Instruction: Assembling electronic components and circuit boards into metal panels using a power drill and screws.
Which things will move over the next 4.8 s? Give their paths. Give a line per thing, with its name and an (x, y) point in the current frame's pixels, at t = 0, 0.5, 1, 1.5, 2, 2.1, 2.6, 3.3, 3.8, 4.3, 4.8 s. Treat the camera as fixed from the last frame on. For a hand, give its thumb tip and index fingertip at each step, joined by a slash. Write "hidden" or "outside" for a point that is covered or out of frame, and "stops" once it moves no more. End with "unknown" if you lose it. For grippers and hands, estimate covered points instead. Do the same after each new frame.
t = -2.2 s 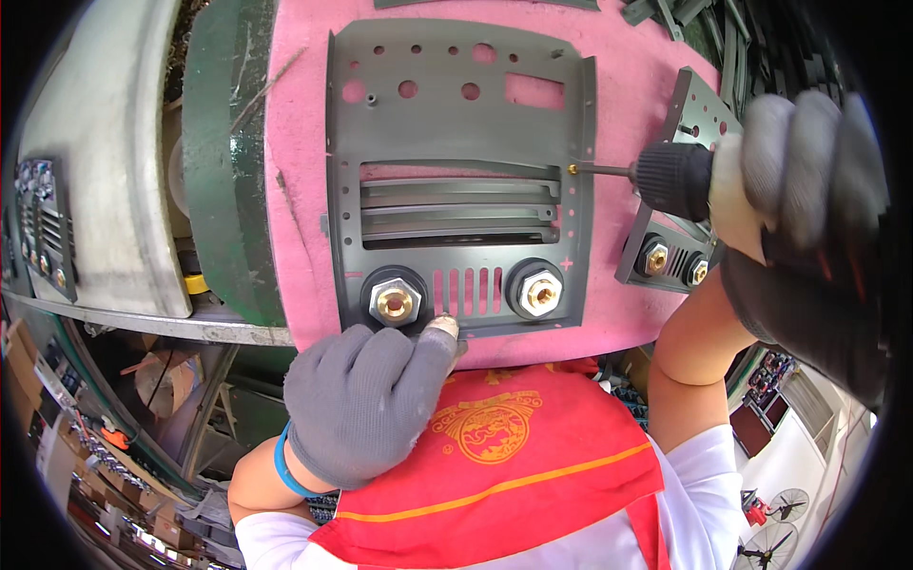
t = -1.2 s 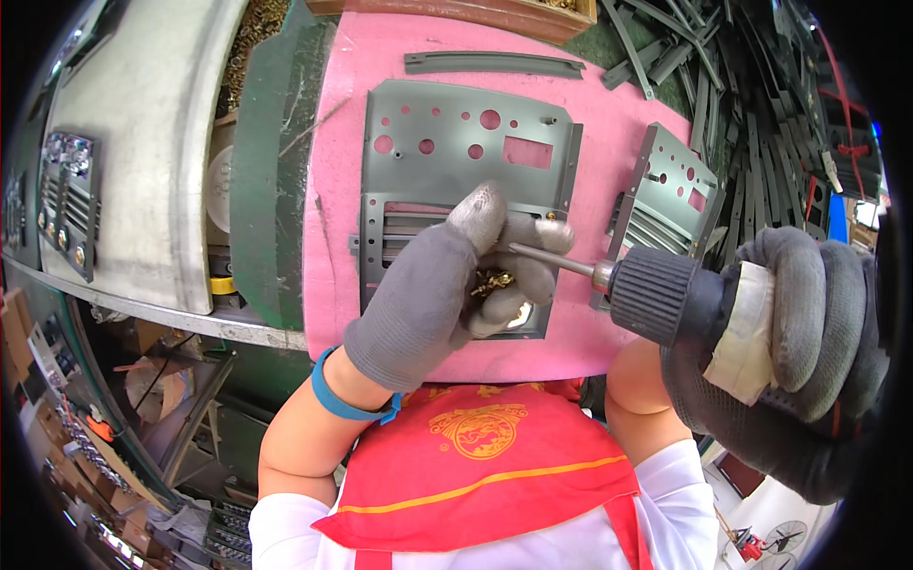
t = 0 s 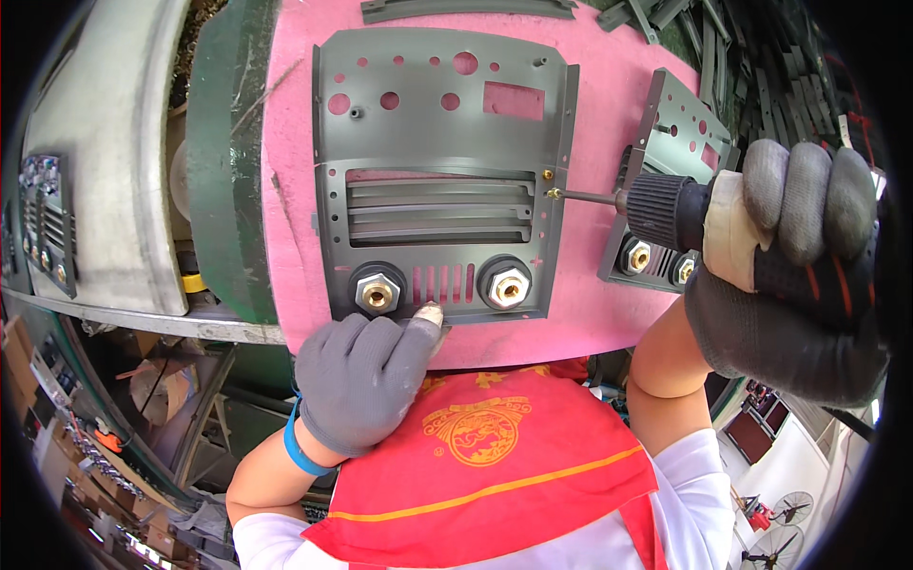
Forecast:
orange and black power drill: (728, 228) (692, 199) hidden (856, 332) (765, 284) (787, 285) (781, 316) (756, 308) (703, 267) (654, 269) (742, 318)
gray slotted metal panel: (442, 182) (435, 185) (442, 180) (447, 182) (415, 180) (415, 180) (415, 180) (415, 180) (429, 189) (436, 194) (426, 198)
brass screw: (553, 194) (539, 193) (537, 209) stops
brass screw: hidden hidden hidden hidden hidden hidden hidden (495, 230) (529, 230) (512, 243) (522, 246)
left hand: (412, 338)/(429, 312) (407, 342)/(423, 311) (416, 343)/(434, 316) (419, 353)/(435, 327) (293, 228)/(335, 190) (329, 216)/(400, 184) (419, 118)/(507, 150) (441, 294)/(457, 239) (409, 338)/(408, 316) (409, 347)/(413, 325) (392, 289)/(441, 240)
right hand: (865, 325)/(852, 276) (845, 335)/(825, 262) unknown

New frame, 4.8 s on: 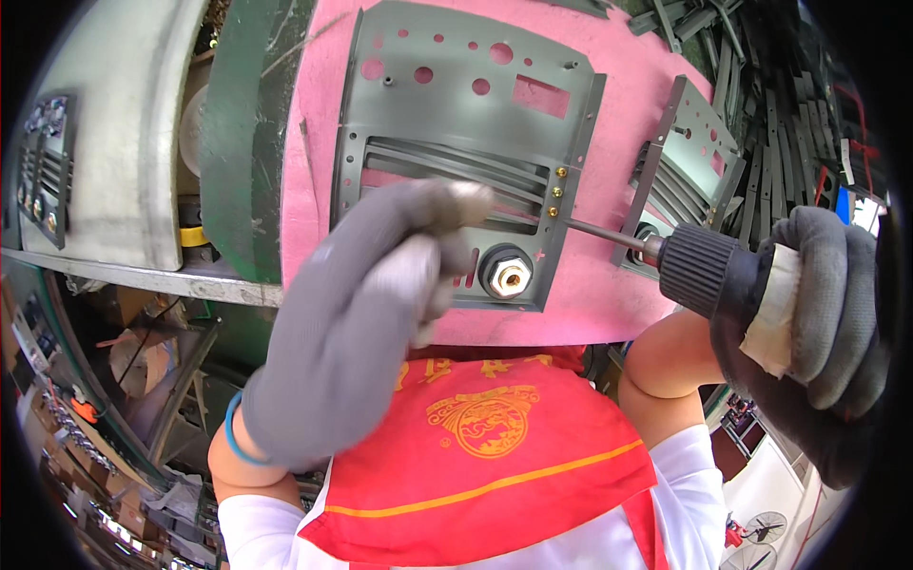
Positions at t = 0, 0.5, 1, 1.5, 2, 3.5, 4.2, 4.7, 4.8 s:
orange and black power drill: (756, 292) (786, 303) (786, 291) (783, 283) (750, 299) (750, 335) (766, 292) stops
handful of brass screws: hidden (499, 226) (486, 229) hidden hidden hidden hidden hidden (500, 262)
brass screw: hidden hidden hidden (519, 185) (534, 217) (550, 249) stops
left hand: (421, 241)/(467, 204) (499, 153)/(542, 134) (501, 111)/(541, 144) (499, 141)/(558, 178) (488, 224)/(499, 213) (465, 314)/(486, 270) (501, 120)/(559, 172) (498, 151)/(583, 187) (500, 145)/(574, 202)

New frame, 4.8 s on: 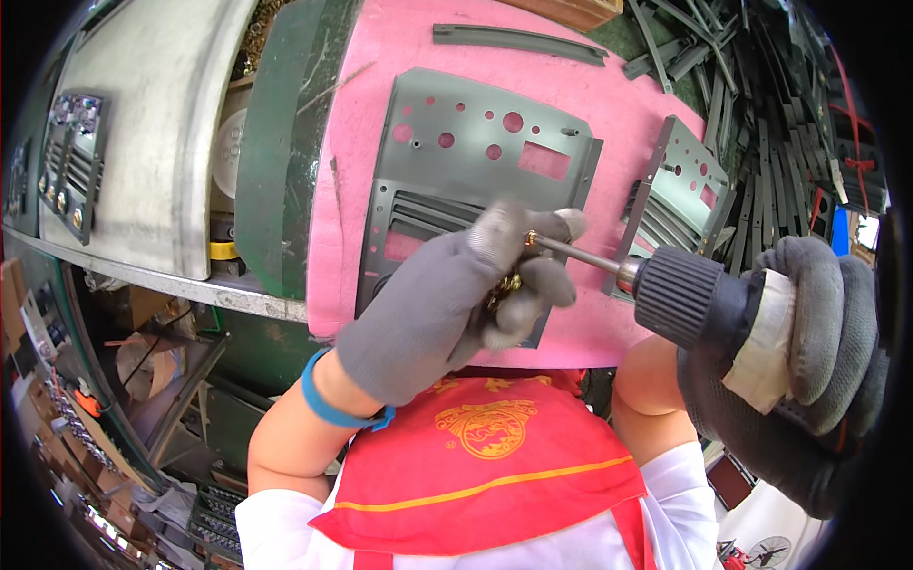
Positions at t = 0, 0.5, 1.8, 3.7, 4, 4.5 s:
orange and black power drill: (742, 316) (735, 288) (612, 214) (702, 237) stops
gray slotted metal panel: (482, 188) (508, 205) (570, 195) (573, 171) stops
handful of brass screws: (505, 286) hidden hidden (462, 217) (475, 221) (477, 230)
brass screw: (529, 238) (552, 225) (519, 214) hidden hidden hidden
left hand: (507, 189)/(570, 237) (412, 267)/(402, 198) (506, 251)/(494, 221) (443, 136)/(514, 149) (455, 143)/(522, 136) (463, 140)/(533, 142)
right hand: (824, 412)/(828, 383) (817, 353)/(820, 339) (657, 226)/(702, 243) unknown

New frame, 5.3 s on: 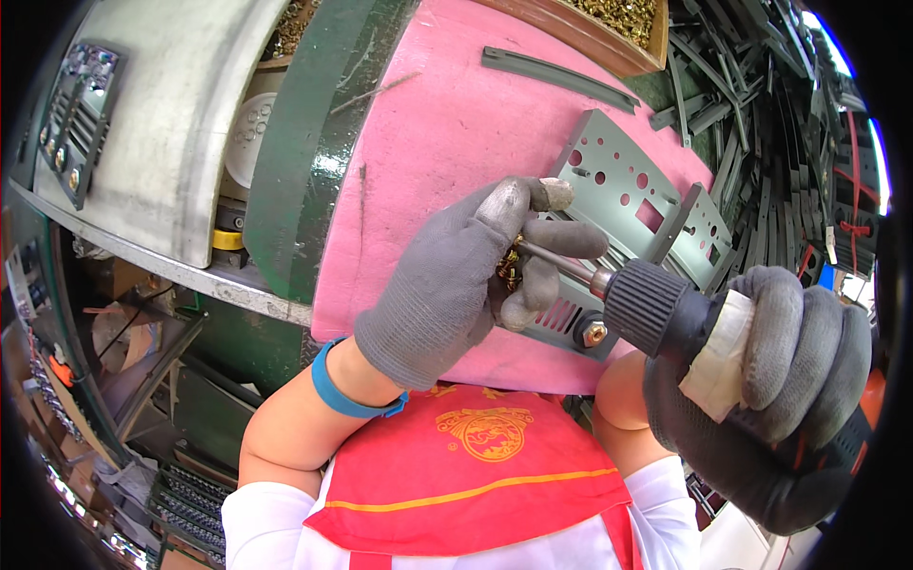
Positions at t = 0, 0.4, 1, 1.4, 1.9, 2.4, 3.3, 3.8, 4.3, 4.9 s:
orange and black power drill: (706, 339) (702, 351) (713, 263) (695, 262) (652, 256) (653, 275) (731, 305) (735, 311) (724, 268) (713, 251)
gray slotted metal panel: (602, 221) (602, 221) (594, 238) (595, 244) (591, 244) (593, 230) (593, 230) (593, 230) (596, 235) (598, 239)
brass screw: (518, 239) (534, 230) (561, 216) (546, 231) (522, 236) hidden hidden hidden hidden hidden
brass screw: hidden hidden hidden hidden hidden hidden (529, 221) (545, 217) (566, 213) (557, 209)
left hand: (511, 162)/(563, 192) (509, 165)/(562, 203) (517, 271)/(520, 193) (520, 260)/(526, 207) (522, 256)/(522, 212) (479, 214)/(506, 196) (508, 178)/(549, 227) (526, 190)/(559, 228) (523, 259)/(525, 194) (524, 252)/(533, 186)
right hand: (808, 490)/(814, 426) (786, 500)/(789, 450) (804, 392)/(795, 335) (793, 392)/(781, 320) (752, 446)/(748, 338) (759, 474)/(762, 355) (817, 470)/(820, 425) (808, 472)/(806, 429) (830, 367)/(820, 313) (826, 382)/(831, 307)

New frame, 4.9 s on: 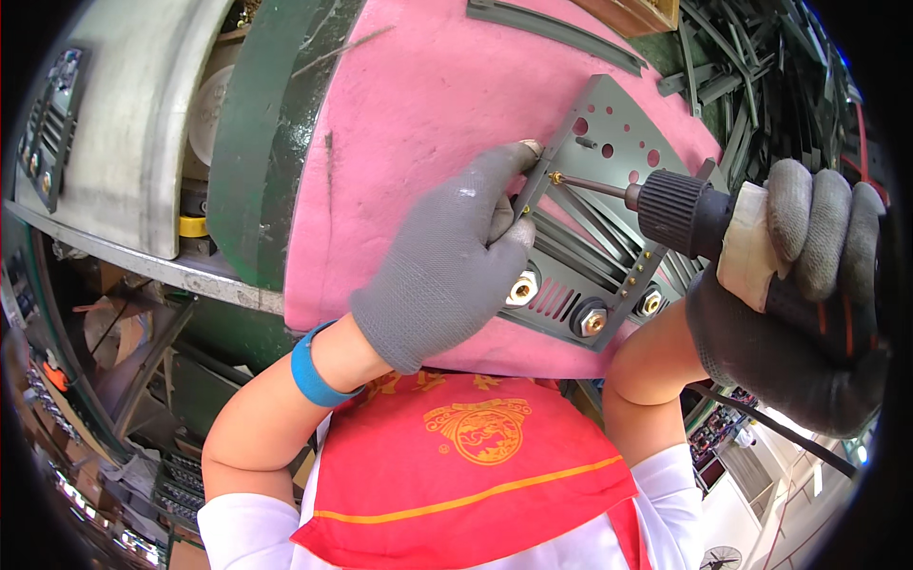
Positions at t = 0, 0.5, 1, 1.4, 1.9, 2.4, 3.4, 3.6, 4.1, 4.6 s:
orange and black power drill: (742, 237) (718, 237) (697, 208) (749, 287) (768, 273) (763, 271) (733, 229) (720, 224) (701, 210) (788, 329)
gray slotted metal panel: (599, 211) (600, 215) (596, 227) (592, 212) (592, 212) (592, 212) (595, 215) (595, 216) (589, 226) (470, 132)
handful of brass screws: hidden hidden hidden (464, 223) (480, 212) (492, 210) hidden hidden hidden hidden
brass screw: (555, 177) (539, 195) hidden hidden hidden hidden hidden hidden hidden hidden
brass screw: hidden hidden hidden hidden hidden (521, 175) (563, 176) (551, 176) hidden hidden
left hand: (516, 226)/(526, 152) (523, 221)/(525, 172) (520, 233)/(524, 175) (477, 136)/(513, 144) (493, 116)/(541, 154) (514, 113)/(562, 127) (529, 214)/(531, 145) (528, 212)/(530, 147) (536, 208)/(530, 150) (298, 123)/(305, 81)
right hand: (852, 405)/(865, 320) (836, 457)/(858, 374) (848, 433)/(869, 349) (824, 495)/(860, 397) unknown

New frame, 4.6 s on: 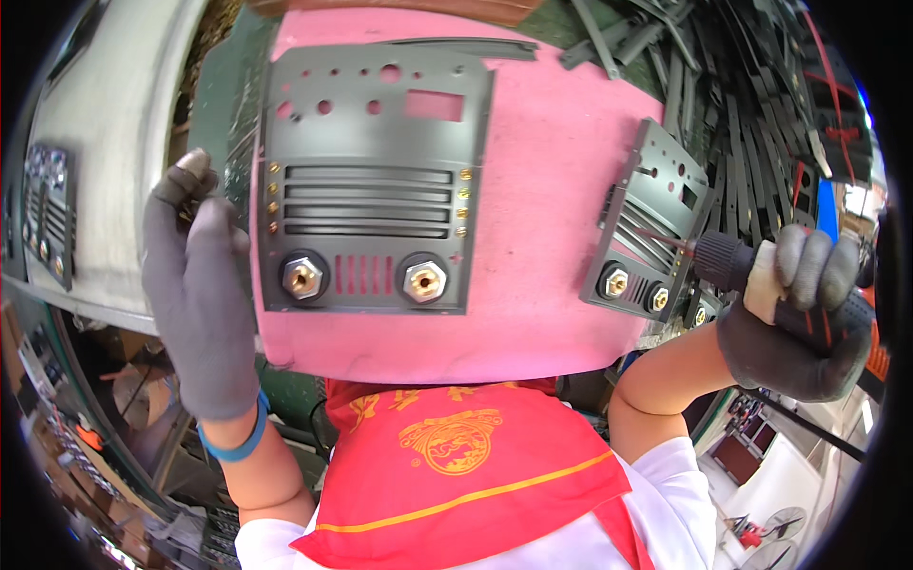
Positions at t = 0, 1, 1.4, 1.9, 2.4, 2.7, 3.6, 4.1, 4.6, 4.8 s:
orange and black power drill: (767, 278) (760, 321) (761, 315) (759, 313) (746, 293) (738, 285) (707, 275) (715, 282) (734, 316) (729, 319)
brass screw: hidden hidden (603, 250) (655, 251) (659, 241) (634, 237) hidden hidden hidden hidden
left hand: (226, 202)/(231, 165) (601, 203)/(610, 228) (606, 209)/(611, 255) (613, 225)/(595, 216) (578, 279)/(576, 213) (580, 272)/(581, 214) (586, 275)/(575, 240) (563, 256)/(572, 232) (596, 207)/(618, 213) (583, 205)/(620, 206)
right hand: (849, 355)/(826, 320) (828, 405)/(816, 365) (827, 414)/(815, 364) (823, 409)/(810, 355) (801, 408)/(790, 330) (796, 371)/(781, 306) (743, 405)/(740, 318) (756, 404)/(759, 314) (777, 441)/(788, 377) (781, 419)/(790, 364)

